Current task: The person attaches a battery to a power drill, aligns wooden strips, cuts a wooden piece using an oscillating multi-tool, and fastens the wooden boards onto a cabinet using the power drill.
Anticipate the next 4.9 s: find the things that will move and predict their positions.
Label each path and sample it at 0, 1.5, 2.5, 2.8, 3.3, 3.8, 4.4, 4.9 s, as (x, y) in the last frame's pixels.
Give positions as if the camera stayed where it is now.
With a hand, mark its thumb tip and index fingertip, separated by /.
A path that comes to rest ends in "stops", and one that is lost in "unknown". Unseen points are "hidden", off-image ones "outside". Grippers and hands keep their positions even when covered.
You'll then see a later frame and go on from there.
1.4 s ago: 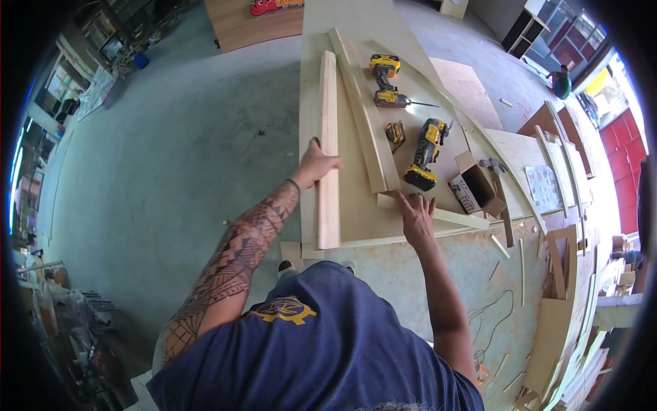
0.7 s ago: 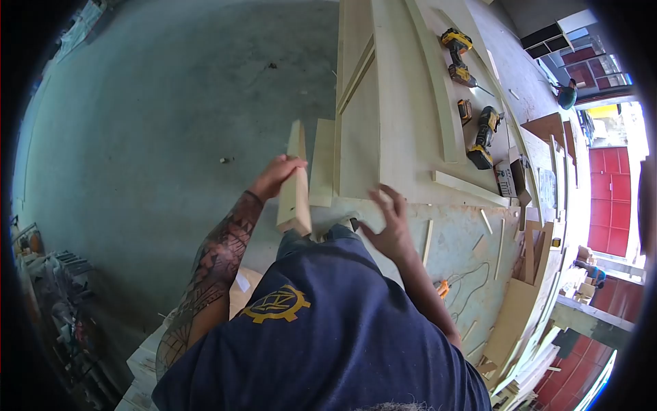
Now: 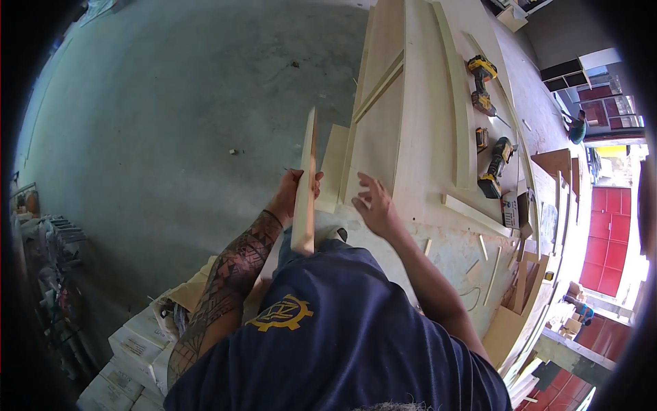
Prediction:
light wooden strip: (306, 185) (344, 180) (371, 198) (369, 202) (368, 202) (368, 202) (368, 202) (374, 210)
left hand: (302, 169)/(320, 176) (343, 195)/(345, 166) (365, 206)/(370, 188) (374, 211)/(376, 193) (378, 213)/(380, 193) (378, 213)/(379, 197) stops
right hand: (356, 198)/(361, 173) (341, 193)/(365, 168) (408, 186)/(410, 173) (390, 219)/(400, 181) (387, 219)/(396, 182) (393, 220)/(393, 184) (394, 219)/(395, 185) (400, 228)/(425, 206)

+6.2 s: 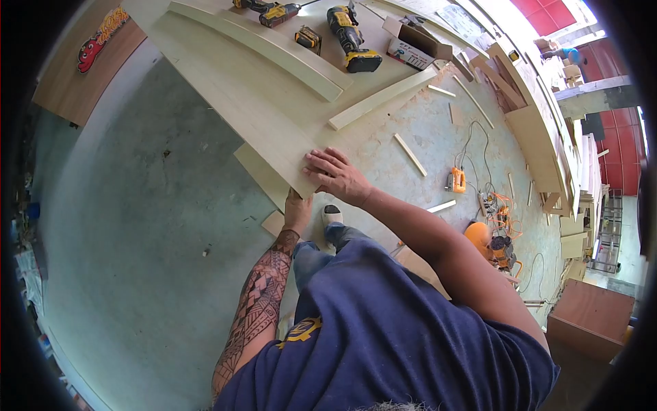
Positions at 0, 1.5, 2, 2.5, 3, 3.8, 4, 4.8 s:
left hand: (311, 192)/(304, 181) (301, 186)/(308, 178) (231, 168)/(215, 154) (412, 38)/(418, 33) (415, 43)/(416, 42) (326, 0)/(327, 1) (323, 11)/(326, 7) outside
right hand: (317, 192)/(303, 171) (298, 199)/(337, 166) (298, 202)/(335, 170) (296, 201)/(336, 170) (295, 202)/(325, 174) (299, 201)/(318, 180) stops

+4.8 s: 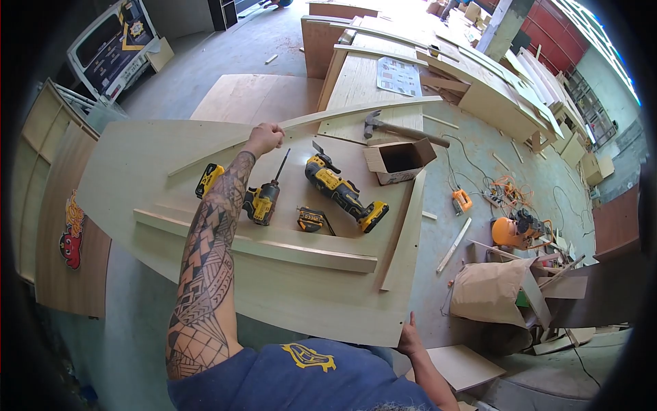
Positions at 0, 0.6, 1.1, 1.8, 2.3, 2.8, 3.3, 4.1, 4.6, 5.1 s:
yellow and black power drill: (244, 197) (244, 197) (244, 197) (241, 195) (237, 203) (264, 362) outside (374, 392) (375, 387) (375, 383)
small black screw: hidden (290, 149) (287, 150) (292, 141) (279, 135) (212, 247) (349, 372) (378, 352) (380, 343) (381, 339)
left hand: (283, 134)/(283, 136) (293, 143)/(290, 145) (290, 148)/(286, 151) (247, 199)/(261, 181) (239, 216)/(251, 189) (277, 369)/(264, 351) outside/(362, 409) (383, 387)/(379, 381) (384, 383)/(381, 377) (385, 379)/(383, 375)
right hand: (383, 339)/(386, 317) (383, 339)/(385, 317) (383, 340)/(386, 317) (382, 339)/(386, 316) (381, 340)/(393, 308) (382, 338)/(394, 305) (382, 339)/(385, 319) (384, 334)/(385, 324) stops

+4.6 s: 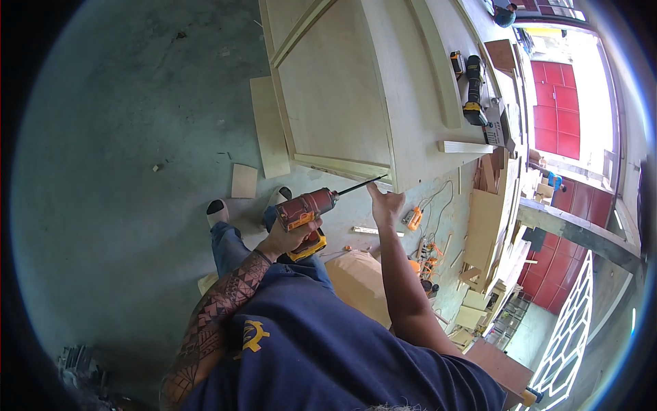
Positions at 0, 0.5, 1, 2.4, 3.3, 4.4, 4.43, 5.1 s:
yellow and black power drill: (304, 219) (309, 217) (312, 217) (236, 275) (269, 247) (248, 238) (248, 237) (244, 209)
small black screw: hidden hidden hidden hidden hidden (295, 194) (295, 192) (287, 174)
left hand: (317, 225)/(317, 217) (323, 222)/(322, 217) (328, 215)/(326, 218) (260, 269)/(248, 263) (296, 248)/(283, 241) (263, 230)/(262, 230) (262, 229)/(262, 229) (253, 195)/(258, 201)
right hand: (370, 184)/(382, 176) (371, 184)/(383, 176) (371, 184)/(383, 178) (487, 119)/(488, 122) (449, 200)/(446, 191) (301, 188)/(297, 187) (300, 187)/(296, 186) (292, 178)/(294, 178)

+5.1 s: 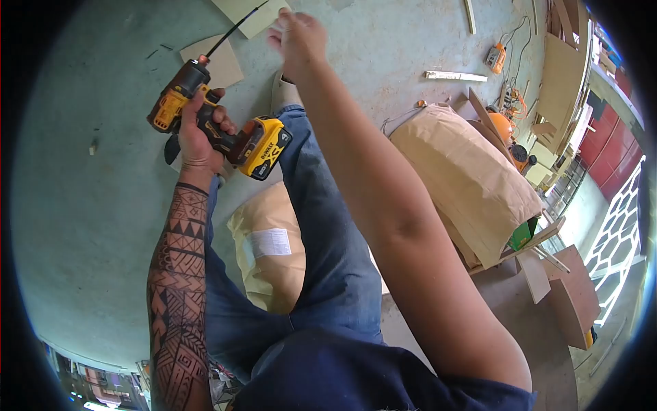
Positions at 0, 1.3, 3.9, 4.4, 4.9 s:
yellow and black power drill: (210, 118) (209, 95) hidden hidden hidden
small black screw: (263, 4) (248, 1) hidden hidden hidden
left hand: (197, 92)/(221, 93) (199, 73)/(218, 74) unknown
right hand: (283, 10)/(290, 9) outside unknown

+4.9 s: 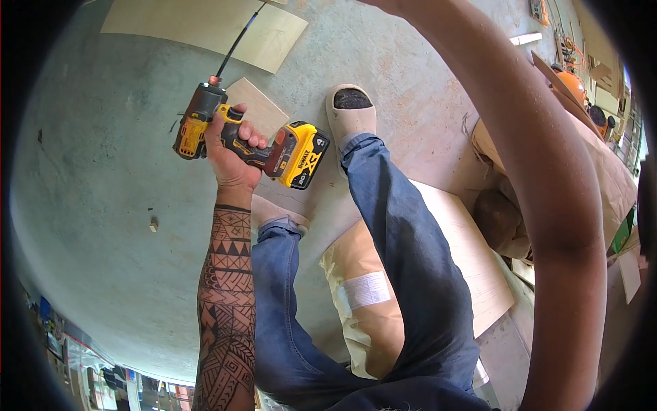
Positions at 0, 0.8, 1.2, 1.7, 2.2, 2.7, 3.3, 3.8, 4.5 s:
yellow and black power drill: hidden (227, 137) (228, 137) (226, 138) (227, 139) (231, 136) (234, 143) (213, 337) hidden

